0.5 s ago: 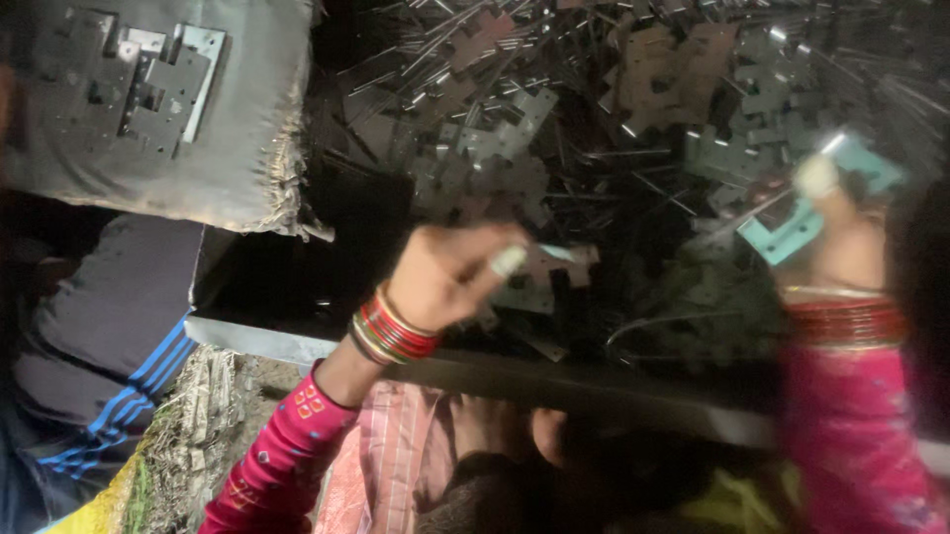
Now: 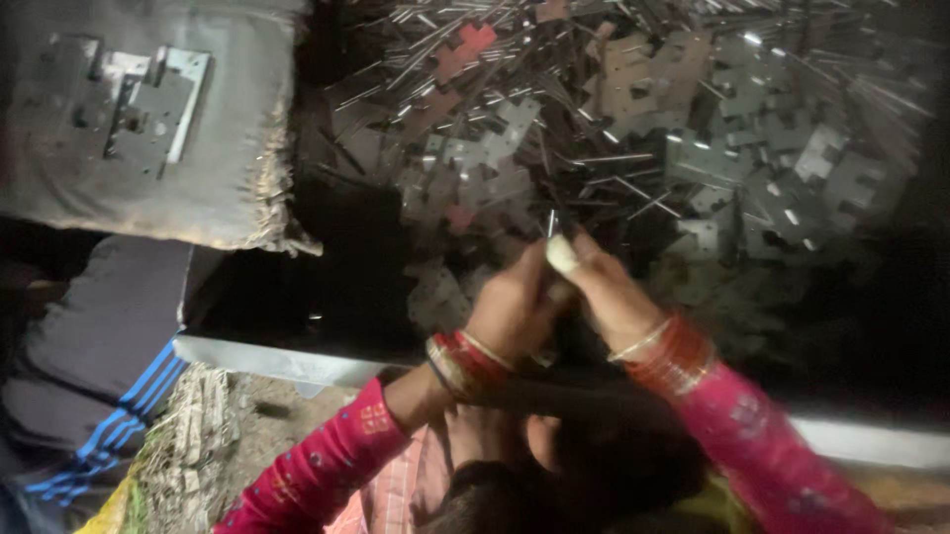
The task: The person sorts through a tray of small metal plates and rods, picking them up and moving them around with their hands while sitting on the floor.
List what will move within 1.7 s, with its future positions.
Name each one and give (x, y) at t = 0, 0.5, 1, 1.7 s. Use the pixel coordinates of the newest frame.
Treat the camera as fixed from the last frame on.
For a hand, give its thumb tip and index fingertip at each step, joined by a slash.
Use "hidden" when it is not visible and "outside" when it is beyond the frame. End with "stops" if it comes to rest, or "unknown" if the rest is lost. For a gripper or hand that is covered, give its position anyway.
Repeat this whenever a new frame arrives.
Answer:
notched metal plate with folded edge: (555, 237) (448, 155) (188, 44) (188, 44)
notched metal plate: (551, 242) (443, 164) (188, 44) (188, 44)
left hand: (556, 290)/(541, 243) (422, 215)/(411, 177) (319, 100)/(300, 74) (535, 273)/(541, 256)
right hand: (569, 245)/(551, 226) (711, 239)/(747, 238) (715, 248)/(734, 229) (696, 230)/(705, 214)

